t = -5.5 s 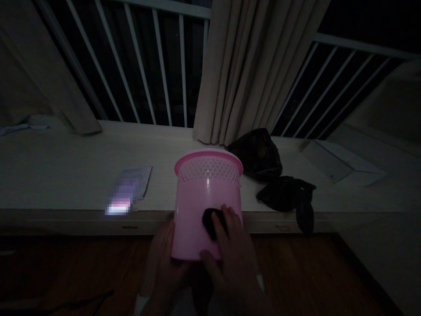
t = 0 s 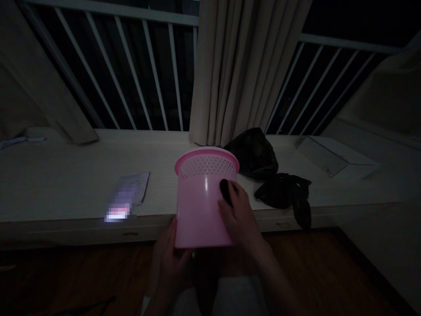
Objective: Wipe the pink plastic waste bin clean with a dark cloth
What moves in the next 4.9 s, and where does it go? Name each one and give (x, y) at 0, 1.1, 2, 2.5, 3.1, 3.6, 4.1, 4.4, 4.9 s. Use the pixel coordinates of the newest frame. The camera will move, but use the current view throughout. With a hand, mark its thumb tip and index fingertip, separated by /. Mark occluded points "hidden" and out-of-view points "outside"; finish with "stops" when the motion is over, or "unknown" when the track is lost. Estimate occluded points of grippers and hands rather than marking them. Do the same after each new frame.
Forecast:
small dark cloth: (226, 190) (214, 181) (208, 187) (229, 188) (194, 193) (233, 182) (197, 209) (218, 208) (201, 227)
right hand: (219, 203)/(224, 183) (202, 198)/(211, 175) (198, 204)/(205, 181) (220, 199)/(231, 181) (179, 218)/(188, 189) (226, 185)/(229, 170) (189, 222)/(188, 207) (217, 205)/(211, 205) (195, 220)/(201, 230)

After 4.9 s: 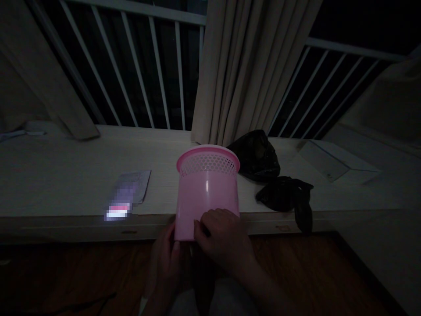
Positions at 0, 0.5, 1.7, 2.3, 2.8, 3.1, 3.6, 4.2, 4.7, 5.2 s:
small dark cloth: (204, 228) (200, 226) (202, 195) (209, 182) (234, 201) (238, 211) (227, 194) (224, 190) (229, 202) (218, 168)
left hand: (177, 240)/(177, 222) (182, 240)/(178, 221) (183, 240)/(177, 224) stops
right hand: (198, 221)/(203, 232) (190, 219)/(197, 228) (192, 219)/(194, 192) (203, 194)/(201, 179) (224, 213)/(236, 191) (231, 226)/(243, 201) (215, 206)/(231, 179) (206, 203)/(228, 178) (213, 222)/(230, 187) (202, 178)/(221, 158)

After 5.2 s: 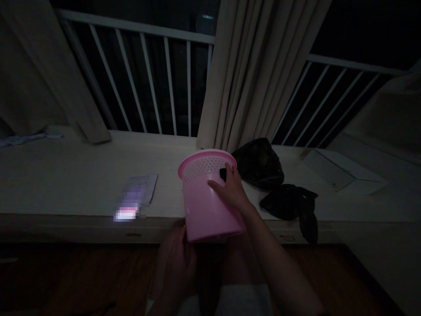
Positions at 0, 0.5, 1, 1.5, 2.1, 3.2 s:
pink plastic waste bin: (211, 196) (204, 203) (207, 202) (211, 207) (213, 210) (214, 210)
small dark cloth: (224, 174) (230, 192) (234, 203) (237, 220) (238, 234) (235, 202)
right hand: (209, 183)/(226, 165) (212, 205)/(231, 182) (219, 208)/(233, 191) (221, 231)/(237, 206) (220, 249)/(239, 217) (220, 210)/(239, 186)

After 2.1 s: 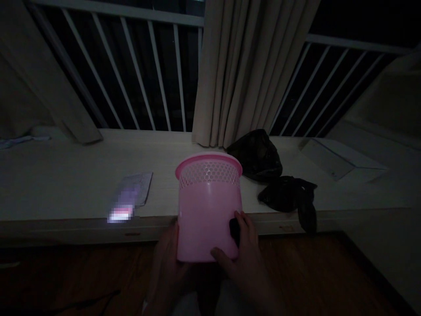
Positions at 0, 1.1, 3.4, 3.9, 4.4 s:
small dark cloth: (235, 230) (230, 198) (209, 247) (212, 204) (214, 197)
right hand: (216, 247)/(235, 213) (215, 207)/(235, 181) (215, 253)/(209, 254) (208, 206)/(210, 206) (209, 199)/(212, 200)

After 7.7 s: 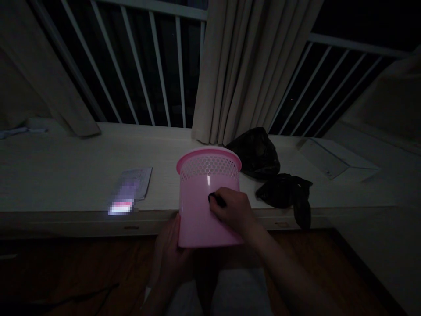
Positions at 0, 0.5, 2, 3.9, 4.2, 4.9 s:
small dark cloth: (217, 199) (218, 203) (193, 211) (186, 220) (216, 195) (242, 193)
right hand: (212, 198)/(215, 203) (214, 200)/(217, 206) (189, 208)/(192, 210) (174, 245)/(175, 223) (214, 211)/(212, 195) (235, 202)/(241, 184)

